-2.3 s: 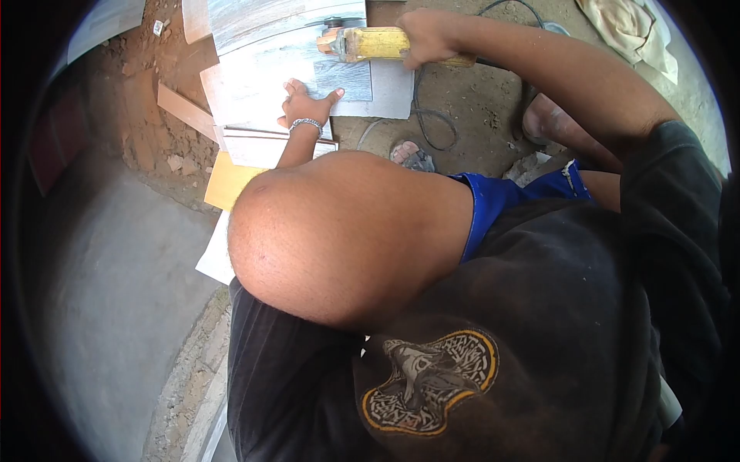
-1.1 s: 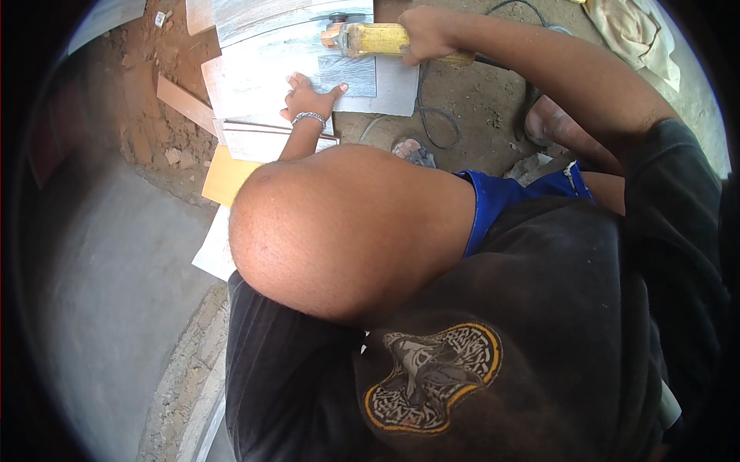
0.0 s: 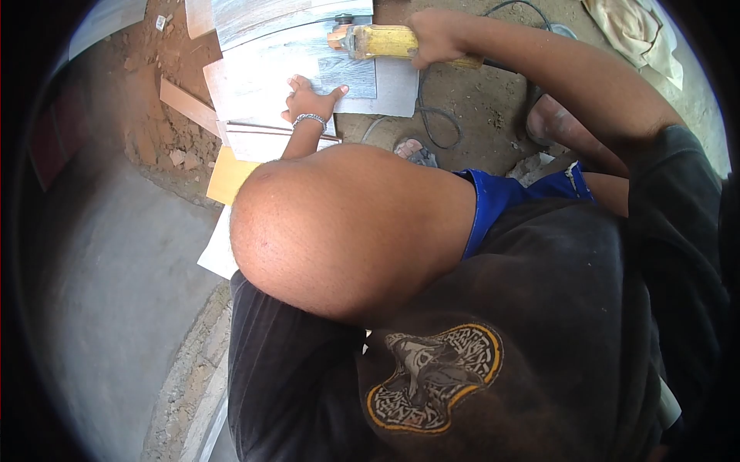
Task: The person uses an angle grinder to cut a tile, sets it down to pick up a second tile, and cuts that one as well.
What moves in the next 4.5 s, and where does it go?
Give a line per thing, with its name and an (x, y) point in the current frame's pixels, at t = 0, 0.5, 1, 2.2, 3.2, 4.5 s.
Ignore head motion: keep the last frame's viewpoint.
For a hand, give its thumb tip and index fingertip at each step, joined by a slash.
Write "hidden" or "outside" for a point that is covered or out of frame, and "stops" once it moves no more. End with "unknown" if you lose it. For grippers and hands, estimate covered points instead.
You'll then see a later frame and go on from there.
yellow angle grinder: (387, 42) outside hidden hidden hidden hidden
grey wood-grain tile: (289, 8) (289, 8) outside (241, 13) (262, 73) (293, 63)
left hand: (348, 91)/(294, 78) (299, 93)/(279, 95) outside outside (233, 109)/(243, 98) (313, 104)/(263, 100)
right hand: (422, 62)/(424, 42) (443, 8)/outside unknown

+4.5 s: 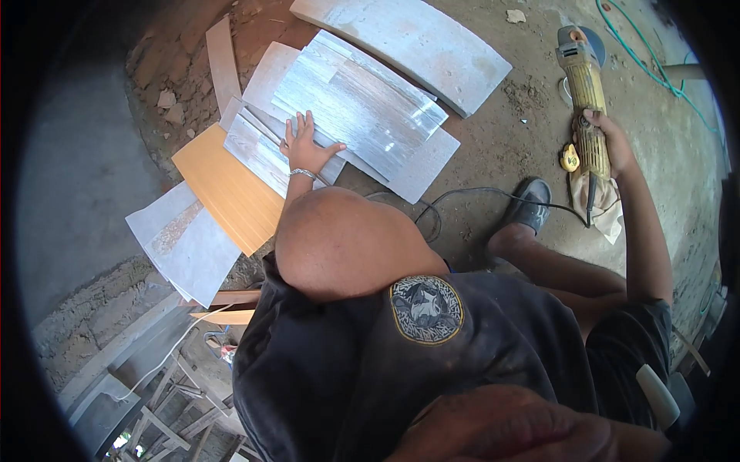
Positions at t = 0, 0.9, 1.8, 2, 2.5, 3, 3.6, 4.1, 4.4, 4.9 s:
yellow angle grinder: (586, 95) (482, 45) (323, 57) stops
left hand: (345, 147)/(306, 113) (362, 113)/(348, 99) (321, 58)/(323, 59) (320, 61)/(321, 63) (321, 61)/(323, 63) (319, 60)/(318, 69) (321, 60)/(316, 71) (320, 59)/(320, 68) (320, 60)/(315, 71) (320, 58)/(315, 71)
right hand: (587, 109)/(578, 119) (476, 66)/(479, 63) (327, 79)/(342, 60) (325, 81)/(342, 64) stops

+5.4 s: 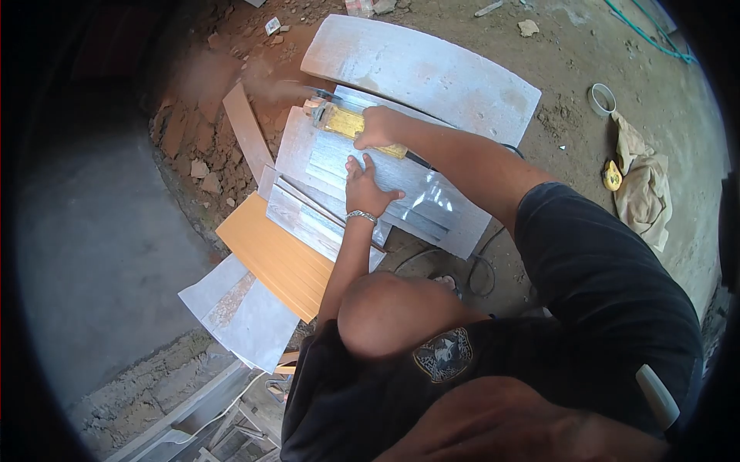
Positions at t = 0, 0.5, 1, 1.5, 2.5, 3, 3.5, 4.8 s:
yellow angle grinder: (348, 122) (350, 124) (353, 125) (358, 127) (367, 131) (375, 133) (381, 136) (397, 142)
right hand: (360, 147)/(373, 131) (361, 147)/(374, 130) (365, 148)/(379, 132) (369, 152)/(382, 132) (379, 156)/(392, 135) (389, 158)/(398, 137) (395, 162)/(404, 144) (412, 169)/(420, 148)

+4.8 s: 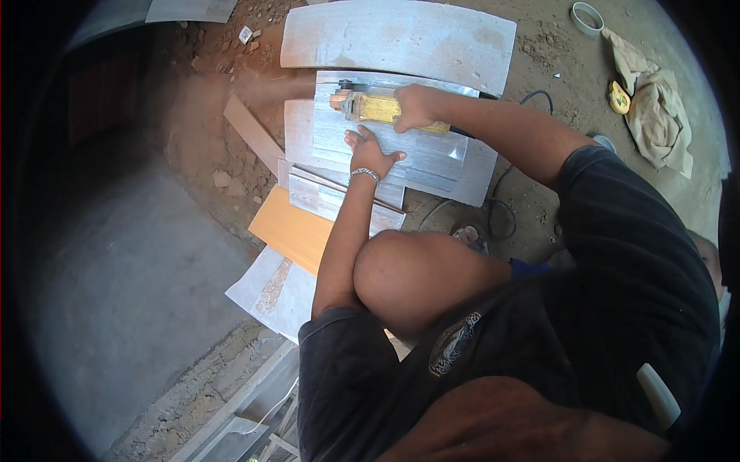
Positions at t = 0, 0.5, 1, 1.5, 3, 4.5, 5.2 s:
yellow angle grinder: (382, 109) (390, 110) (398, 111) hidden (426, 116) (450, 122) (459, 123)
right hand: (402, 130)/(407, 108) (411, 133)/(415, 110) (419, 134)/(423, 112) unknown

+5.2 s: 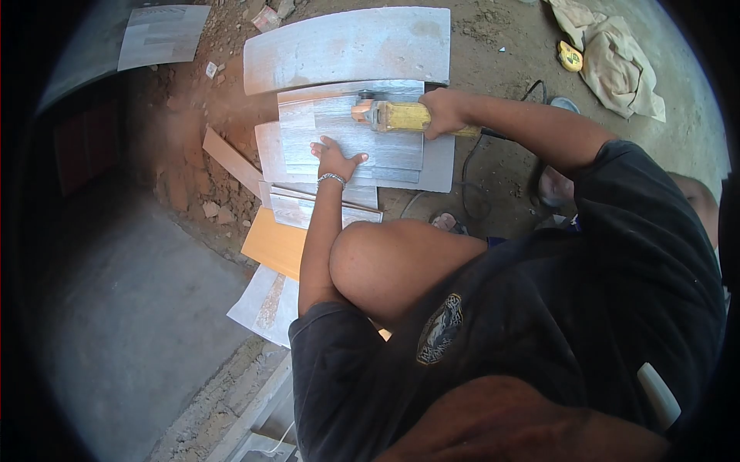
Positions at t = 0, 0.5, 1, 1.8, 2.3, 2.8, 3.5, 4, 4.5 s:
yellow angle grinder: (408, 115) (415, 116) (423, 116) (436, 118) (446, 118) (494, 123) (307, 107) (296, 118) (294, 118)
left hand: (368, 157)/(319, 138) (368, 157)/(319, 138) (367, 158)/(319, 138) (367, 157)/(318, 137) (367, 157)/(319, 137) (367, 155)/(318, 137) (313, 123)/(313, 116) (295, 124)/(300, 122) (295, 123)/(298, 130)
right hand: (429, 137)/(430, 114) (437, 138)/(437, 117) (445, 138)/(444, 117) (457, 140)/(457, 118) (470, 138)/(464, 122) (515, 147)/(509, 129) (323, 124)/(323, 105) (308, 132)/(314, 109) (309, 135)/(313, 108)

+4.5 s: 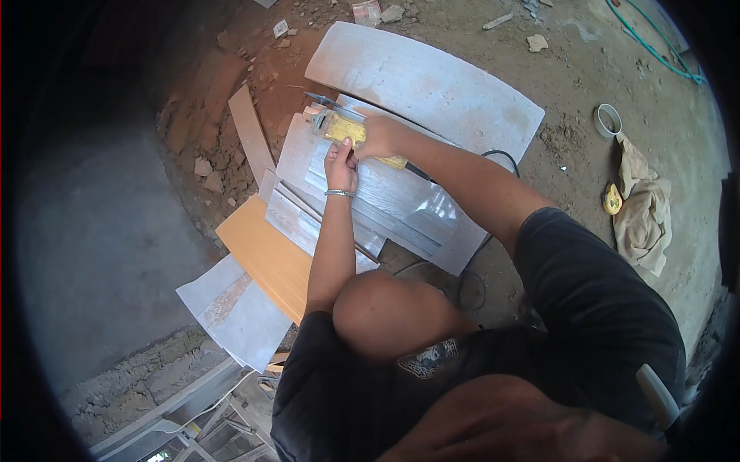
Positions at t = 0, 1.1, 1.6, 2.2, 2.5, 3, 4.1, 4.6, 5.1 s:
yellow angle grinder: (348, 132) (349, 135) (353, 136) (368, 143) (371, 145) (390, 154) (414, 165) (436, 178) (454, 189)
left hand: (346, 138)/(345, 147) (399, 219)/(365, 173) (402, 218)/(365, 172) (401, 217)/(364, 172) (401, 217)/(364, 171) (401, 217)/(357, 172) stops
right hand: (356, 159)/(370, 132) (359, 159)/(375, 143) (363, 159)/(379, 146) (379, 167)/(393, 153) (382, 169)/(397, 155) (400, 179)/(415, 159) (424, 192)/(435, 173) (449, 207)/(458, 186) (466, 217)/(476, 195)

